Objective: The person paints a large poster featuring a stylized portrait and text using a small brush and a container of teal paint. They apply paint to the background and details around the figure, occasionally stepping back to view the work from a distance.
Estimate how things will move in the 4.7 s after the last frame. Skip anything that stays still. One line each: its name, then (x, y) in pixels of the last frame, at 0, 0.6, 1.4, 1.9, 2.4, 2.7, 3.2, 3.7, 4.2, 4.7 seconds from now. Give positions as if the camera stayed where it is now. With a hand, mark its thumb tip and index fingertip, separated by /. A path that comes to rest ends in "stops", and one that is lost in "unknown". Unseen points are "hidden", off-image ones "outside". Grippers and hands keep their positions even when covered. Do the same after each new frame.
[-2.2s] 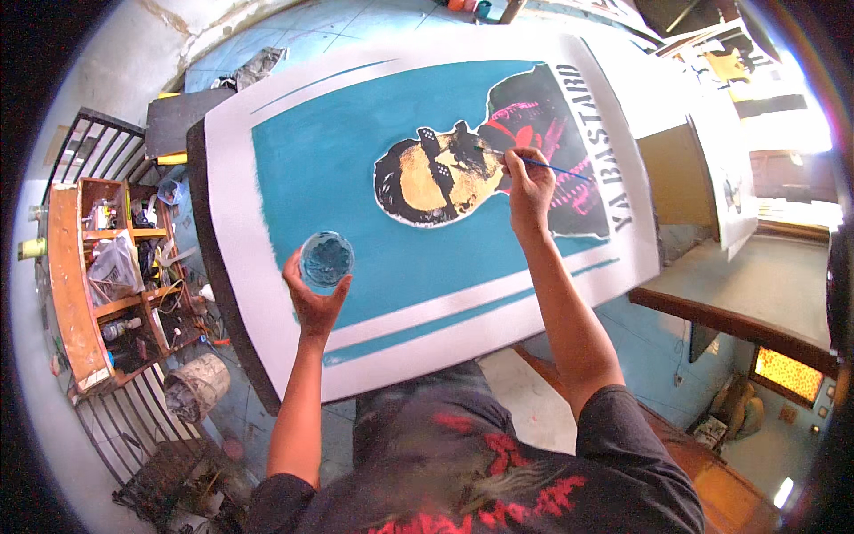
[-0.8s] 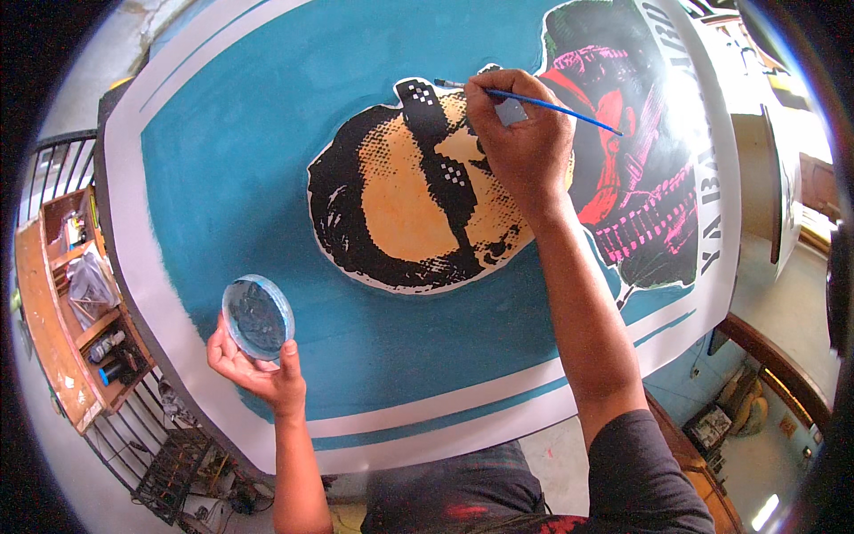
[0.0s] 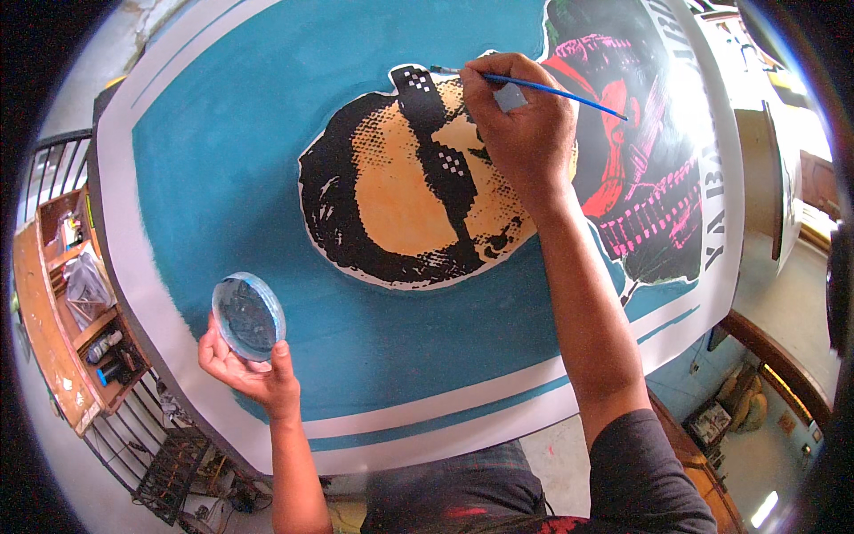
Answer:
blue-handled paintbrush: (531, 84) (536, 86) (540, 88) (543, 88) (551, 88) (546, 88) (544, 89) (544, 89) (543, 89) (537, 94)
right hand: (465, 77)/(476, 74) (467, 77)/(478, 73) (471, 80)/(476, 72) (470, 82)/(481, 78) (482, 75)/(488, 70) (481, 75)/(488, 70) (475, 76)/(483, 74) (476, 74)/(485, 69) (481, 76)/(488, 76) (475, 79)/(483, 74)

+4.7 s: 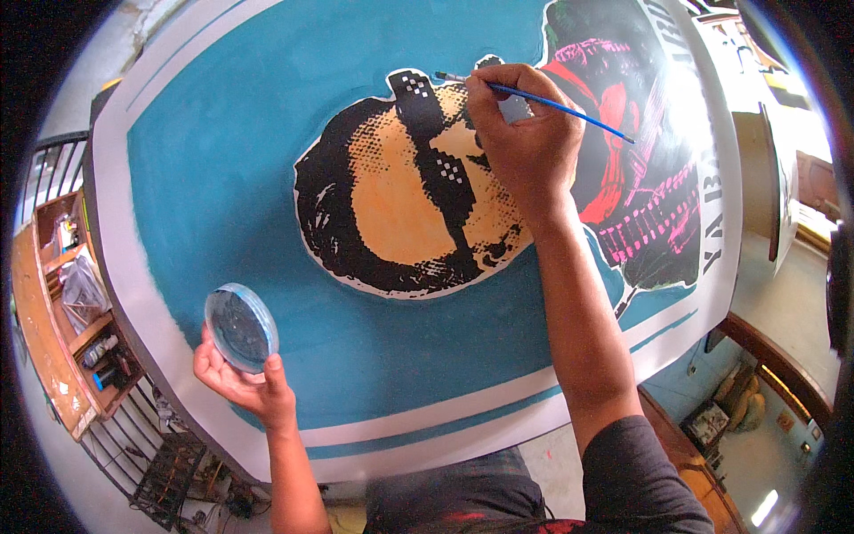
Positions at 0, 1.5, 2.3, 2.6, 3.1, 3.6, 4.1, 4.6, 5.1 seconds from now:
blue-handled paintbrush: (538, 99) (586, 82) (540, 82) (555, 80) (567, 61) (541, 50) (543, 38) (535, 59) (631, 171)
right hand: (474, 83)/(483, 78) (531, 60)/(532, 61) (480, 76)/(484, 73) (488, 69)/(493, 70) (506, 58)/(512, 61) (485, 57)/(487, 60) (483, 49)/(484, 52) (466, 53)/(475, 54) (594, 141)/(597, 137)

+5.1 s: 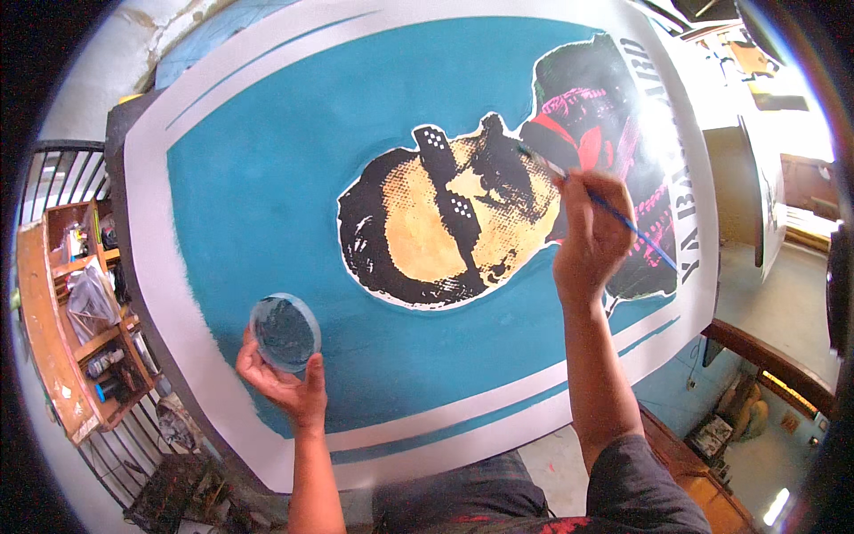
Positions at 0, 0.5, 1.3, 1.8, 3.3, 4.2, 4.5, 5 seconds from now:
round tub of teal paint: (286, 332) (297, 322) (292, 312) (333, 397) (346, 390) (345, 394) (349, 394) (432, 358)
blue-handled paintbrush: (596, 200) (600, 354) (607, 483) (629, 445) (608, 290) (610, 295) (626, 299) (553, 373)
left hand: (317, 352)/(251, 339) (337, 330)/(271, 319) (321, 313)/(268, 296) (360, 402)/(300, 376) (369, 408)/(303, 391) (369, 413)/(303, 395) (376, 417)/(306, 393) (467, 377)/(386, 340)
right hand: (568, 180)/(570, 176) (575, 342)/(573, 342) (598, 467)/(595, 465) (623, 433)/(620, 431) (583, 269)/(589, 268) (586, 277)/(592, 275) (597, 278)/(600, 277) (504, 357)/(510, 356)

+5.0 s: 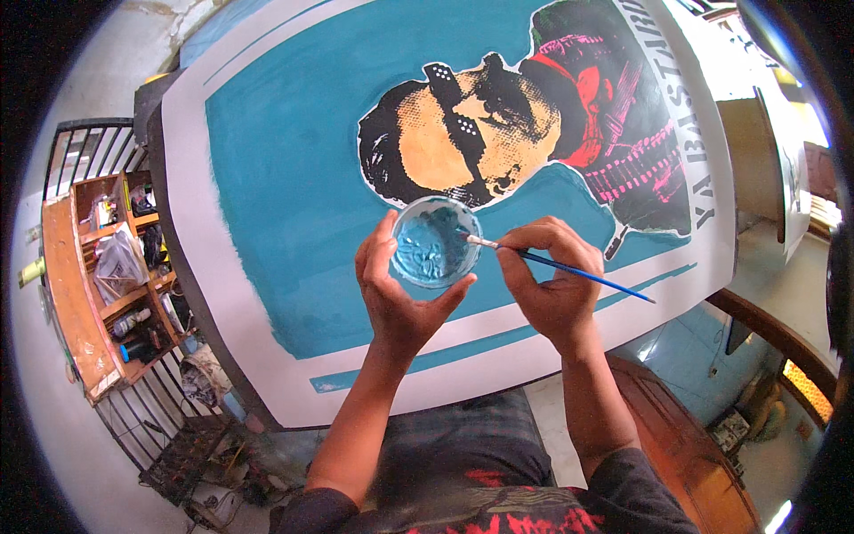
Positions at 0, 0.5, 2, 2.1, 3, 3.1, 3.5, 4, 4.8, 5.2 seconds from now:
round tub of teal paint: (435, 242) (451, 237) (350, 236) (338, 233) (313, 226) (316, 225) (295, 223) stops
blue-handled paintbrush: (555, 264) (519, 267) (617, 184) (620, 172) (629, 93) (663, 101) (719, 126) (639, 167) (578, 83) (562, 83)
left hand: (474, 281)/(395, 230) (481, 270)/(413, 208) (390, 266)/(308, 237) (369, 258)/(290, 236) (336, 250)/(269, 236) (338, 246)/(273, 233) (317, 231)/(263, 230) (454, 324)/(435, 213) (375, 310)/(355, 322) (377, 310)/(353, 330)
right hand: (506, 247)/(511, 243) (470, 260)/(471, 253) (576, 163)/(577, 166) (585, 145)/(585, 148) (609, 68)/(606, 64) (669, 93)/(657, 83) (731, 149)/(718, 131) (649, 178)/(635, 159) (543, 62)/(547, 60) (526, 68)/(531, 62)

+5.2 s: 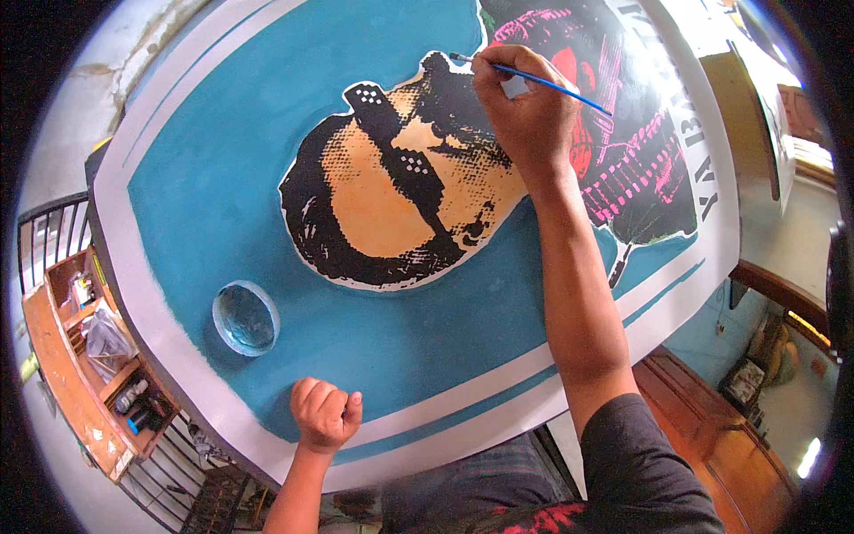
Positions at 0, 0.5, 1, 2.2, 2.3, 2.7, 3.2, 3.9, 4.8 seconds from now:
blue-handled paintbrush: (531, 77) (532, 79) (534, 77) (544, 79) stops

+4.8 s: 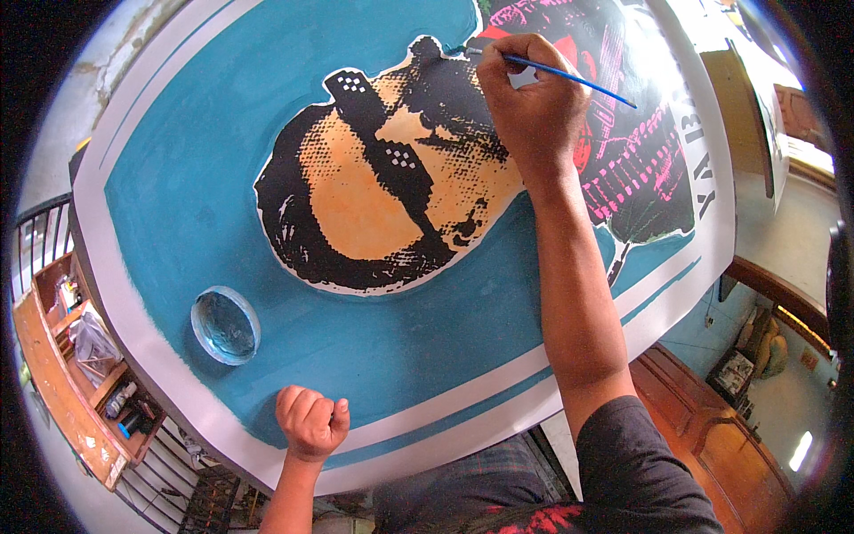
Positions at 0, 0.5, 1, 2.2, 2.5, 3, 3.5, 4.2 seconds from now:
blue-handled paintbrush: (547, 69) (538, 68) (536, 71) (588, 11) outside outside outside outside
right hand: (488, 53)/(494, 49) (479, 51)/(486, 45) (477, 56)/(484, 51) (535, 4)/(529, 5) outside (469, 3)/(470, 3) (465, 18)/(461, 13) (465, 9)/(464, 3)

